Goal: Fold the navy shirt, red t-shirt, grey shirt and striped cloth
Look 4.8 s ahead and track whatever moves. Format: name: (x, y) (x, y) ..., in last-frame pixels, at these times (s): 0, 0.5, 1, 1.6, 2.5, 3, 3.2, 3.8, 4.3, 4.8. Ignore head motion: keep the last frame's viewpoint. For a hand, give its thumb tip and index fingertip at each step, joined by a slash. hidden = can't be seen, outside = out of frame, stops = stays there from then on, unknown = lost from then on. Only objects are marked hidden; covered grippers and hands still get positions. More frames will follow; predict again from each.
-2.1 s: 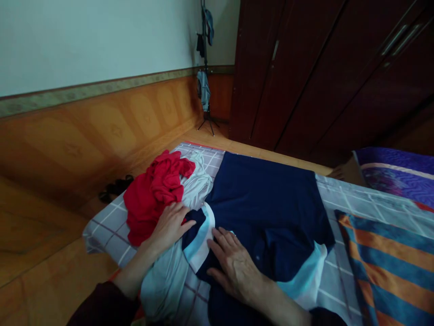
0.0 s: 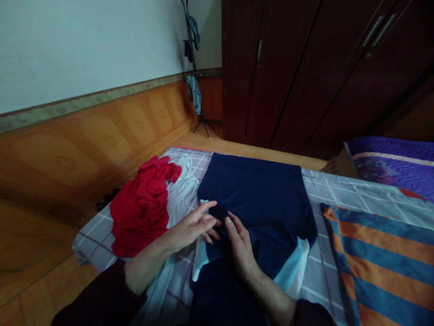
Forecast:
navy shirt with light blue cuffs: (254, 226) (255, 227) (253, 221) (253, 220) (247, 222) (242, 239) (243, 238) (242, 239) stops
left hand: (214, 216)/(216, 201) (210, 206)/(214, 197) (206, 200)/(203, 204) (205, 202)/(203, 204) (211, 276)/(213, 268) (188, 278)/(211, 267) (180, 273)/(211, 275) (192, 271)/(207, 275) (183, 271)/(208, 268) (200, 209)/(207, 206)
right hand: (227, 216)/(223, 210) (228, 228)/(226, 208) (231, 219)/(230, 206) (233, 218)/(234, 205) (232, 219)/(230, 208) (250, 228)/(243, 211) (286, 304)/(260, 276) outside/(269, 315) outside (309, 320)/(281, 287)

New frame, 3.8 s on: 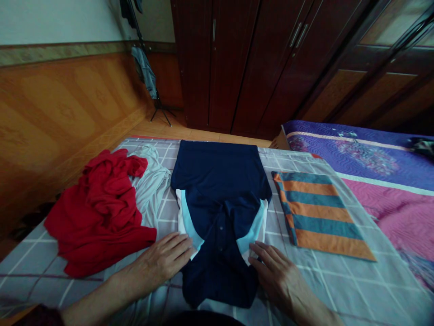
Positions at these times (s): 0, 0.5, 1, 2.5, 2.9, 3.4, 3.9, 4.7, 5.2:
navy shirt with light blue cuffs: (221, 213) (222, 214) (223, 214) (221, 218) (221, 218) (221, 215) (221, 194) (220, 173) (219, 215)
left hand: (180, 255)/(195, 253) (170, 258)/(195, 246) (177, 197)/(184, 193) (199, 239)/(208, 210) (185, 260)/(206, 243) (180, 260)/(203, 258) (199, 192)/(201, 199) (189, 186)/(185, 189) unknown
right hand: (264, 268)/(247, 260) (272, 279)/(251, 267) (272, 251)/(254, 237) (249, 224)/(251, 199) (259, 255)/(244, 234) (267, 270)/(247, 263) (252, 207)/(255, 210) (263, 186)/(264, 191) (281, 236)/(276, 229)

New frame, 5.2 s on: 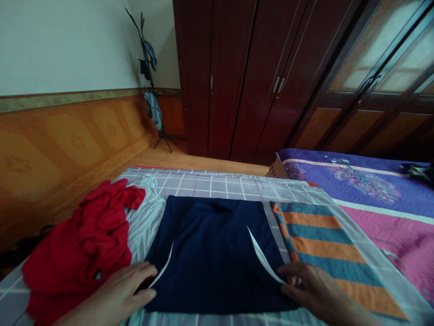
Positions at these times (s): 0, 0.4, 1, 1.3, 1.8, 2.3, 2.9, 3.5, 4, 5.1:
right hand: (286, 283)/(279, 273) (237, 208)/(238, 211) (232, 209)/(229, 209) (229, 209)/(228, 209) (230, 211)/(231, 214) (228, 213)/(232, 219) (230, 206)/(228, 207) (230, 214)/(226, 214) (228, 212)/(226, 212) (227, 221)/(222, 215)

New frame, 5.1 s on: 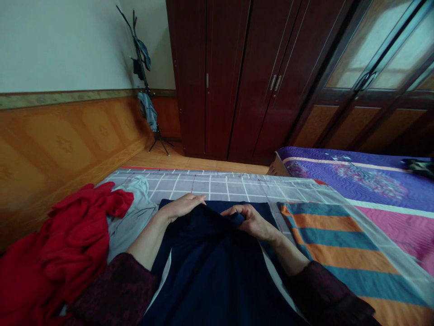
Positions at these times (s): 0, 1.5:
left hand: (208, 199)/(206, 212) (196, 211)/(192, 204)
right hand: (231, 229)/(224, 221) (236, 213)/(238, 217)

